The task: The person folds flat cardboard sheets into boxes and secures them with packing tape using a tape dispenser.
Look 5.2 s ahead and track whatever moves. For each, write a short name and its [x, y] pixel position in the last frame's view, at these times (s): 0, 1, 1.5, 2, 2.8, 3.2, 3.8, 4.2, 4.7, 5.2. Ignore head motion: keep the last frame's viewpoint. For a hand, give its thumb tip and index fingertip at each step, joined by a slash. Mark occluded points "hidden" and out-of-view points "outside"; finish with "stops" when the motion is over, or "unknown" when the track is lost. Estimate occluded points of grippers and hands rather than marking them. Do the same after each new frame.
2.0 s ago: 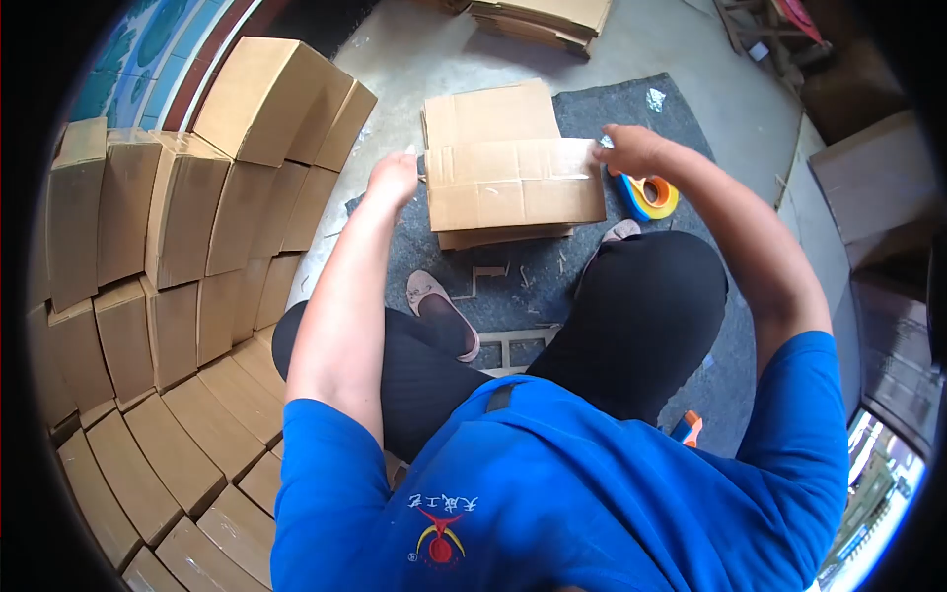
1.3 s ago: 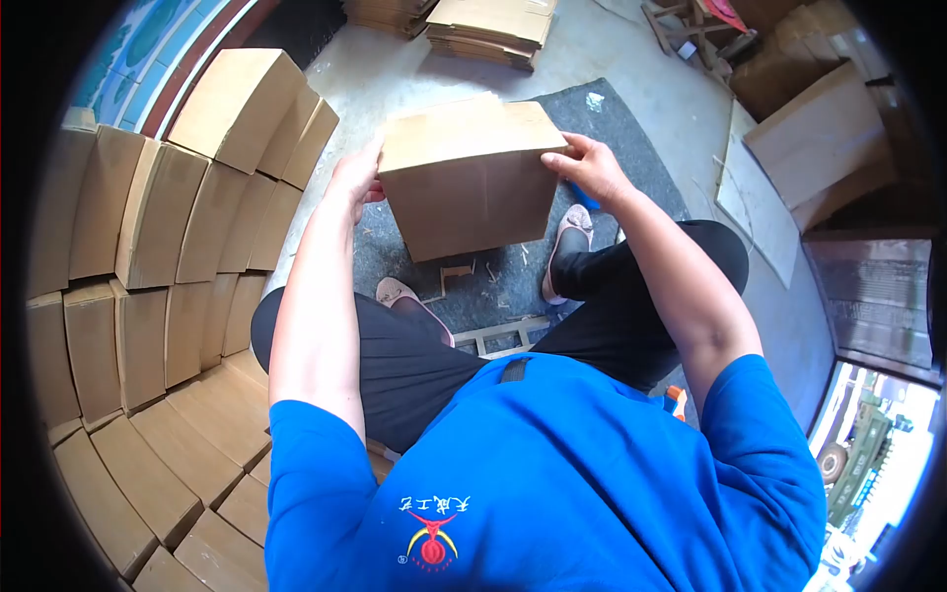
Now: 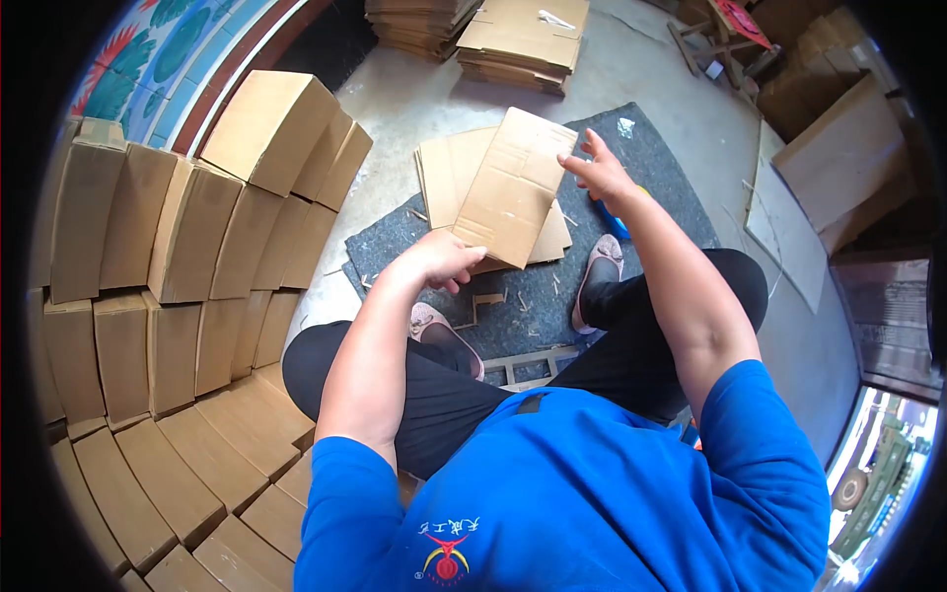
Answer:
brown cardboard box: [513, 186] [480, 200] [478, 197] [484, 201] [481, 186] [367, 50] [247, 89] [240, 83] [230, 104] [221, 108]
left hand: [483, 249]/[463, 259] [434, 231]/[435, 228] [493, 285]/[496, 292] [458, 259]/[460, 269] [449, 237]/[457, 240] [328, 127]/[341, 141] [245, 172]/[227, 174] [256, 142]/[237, 142] [246, 169]/[224, 168] [254, 155]/[228, 154]
right hand: [556, 157]/[588, 132] [564, 225]/[582, 201] [539, 254]/[526, 221] [546, 241]/[561, 219] [544, 177]/[558, 171] [486, 57]/[468, 67] [262, 106]/[279, 87] [303, 53]/[318, 17] [292, 91]/[292, 74] [235, 67]/[249, 47]

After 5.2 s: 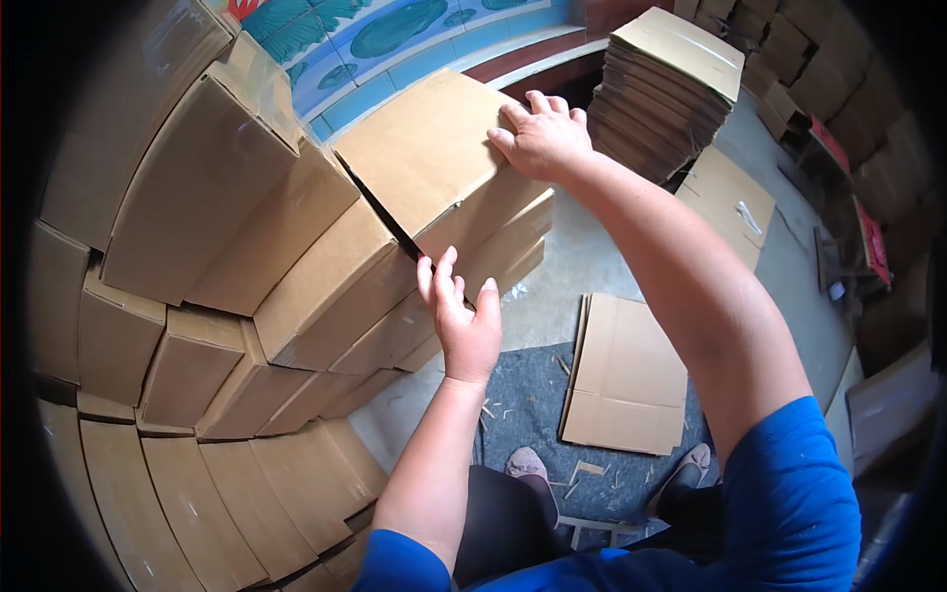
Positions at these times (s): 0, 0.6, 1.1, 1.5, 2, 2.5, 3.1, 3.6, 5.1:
brown cardboard box: [436, 160] [462, 173] stops
brown cardboard box: [627, 373] [627, 373] [627, 373] [630, 375] [624, 371] [668, 425] [655, 428] [674, 403] [660, 394]
left hand: [484, 280]/[444, 249] [503, 306]/[500, 291] [595, 397]/[588, 389] [597, 438]/[570, 431] [602, 439]/[592, 440] [666, 514]/[667, 472] [679, 477]/[670, 465] [664, 421]/[648, 420] [683, 490]/[678, 483]
right hand: [492, 131]/[511, 111] [670, 352]/[668, 325] [738, 536]/[740, 500] [761, 539]/[763, 498] [769, 542]/[772, 510] [712, 523]/[715, 498] [684, 460]/[685, 437] [728, 470]/[727, 465] [695, 466]/[702, 454]

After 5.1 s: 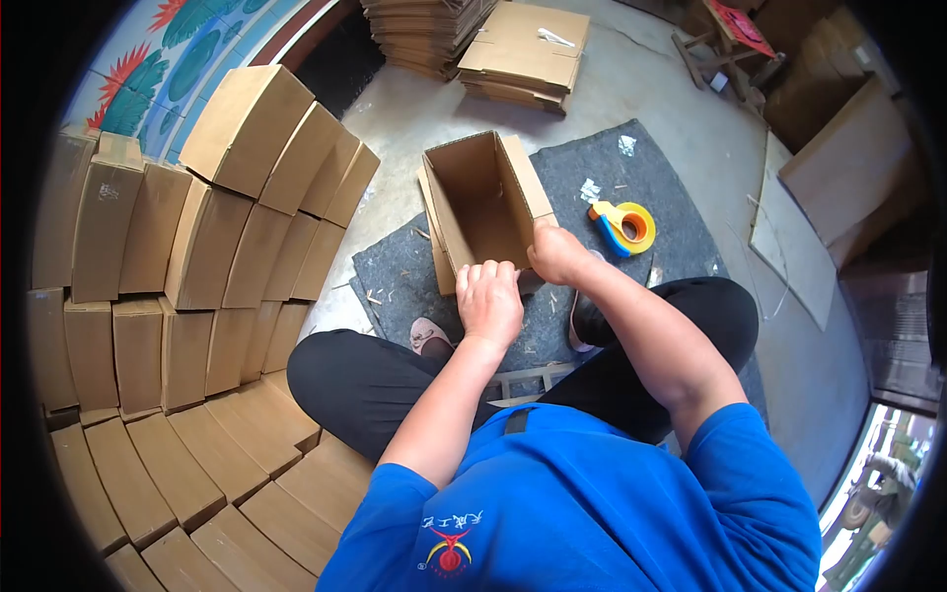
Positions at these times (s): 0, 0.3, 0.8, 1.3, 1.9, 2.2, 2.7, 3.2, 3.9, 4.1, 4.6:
left hand: [516, 275]/[511, 271] [498, 265]/[495, 262] [491, 159]/[482, 119] [493, 193]/[495, 179] [501, 224]/[469, 201] [498, 238]/[482, 204] [494, 258]/[483, 202] [497, 264]/[483, 203] [520, 256]/[477, 199] [516, 244]/[479, 202] [511, 237]/[476, 191]
right hand: [533, 251]/[542, 239] [519, 253]/[535, 241] [528, 246]/[535, 234] [528, 244]/[534, 231] [504, 281]/[502, 222] [520, 283]/[501, 221] [525, 281]/[500, 226] [542, 270]/[534, 235] [474, 172]/[473, 145] stops

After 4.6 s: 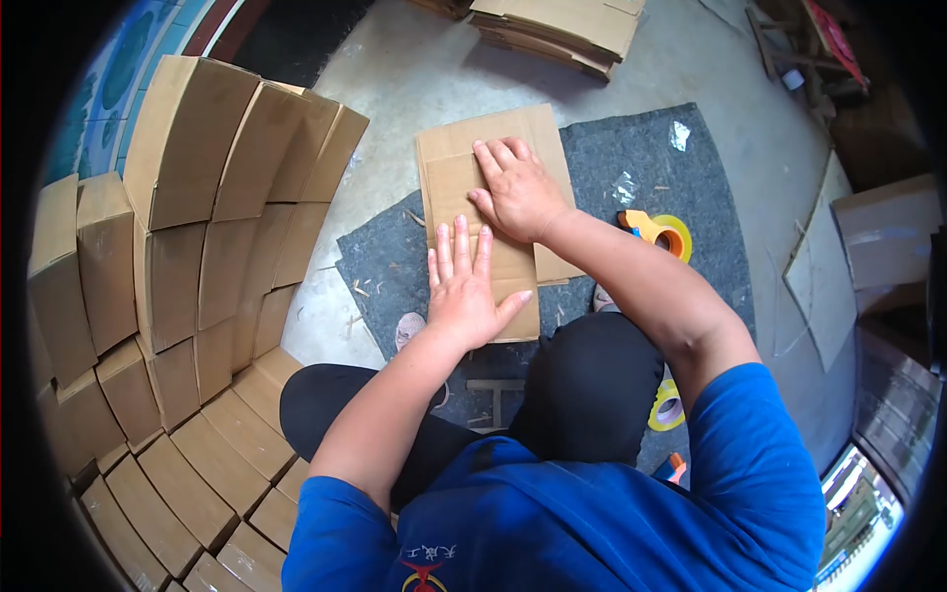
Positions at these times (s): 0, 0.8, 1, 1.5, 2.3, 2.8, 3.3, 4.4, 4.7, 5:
brown cardboard box: [481, 244] [496, 218] [490, 221] [457, 214] [457, 214] [483, 228] [476, 225] [484, 230] stops
blue and orange tape dispenser with yellow roll: [658, 235] [656, 238] [655, 240] [645, 200] [553, 204] [566, 177] [567, 179] [613, 181] [552, 179] [593, 190]
left hand: [517, 288]/[476, 222] [483, 281]/[481, 237] [484, 283]/[481, 237] [518, 219]/[551, 164] [397, 202]/[403, 201] [425, 186]/[427, 189] [419, 155]/[417, 145] [519, 149]/[528, 157] [520, 151]/[527, 158] [406, 129]/[415, 125]
right hand: [475, 193]/[481, 142] [630, 247]/[656, 233] [638, 267]/[655, 255] [647, 258]/[649, 214] [518, 201]/[568, 194] [538, 163]/[582, 167] [549, 163]/[585, 170] [607, 163]/[636, 165] [554, 179]/[575, 186] [547, 199]/[539, 157]

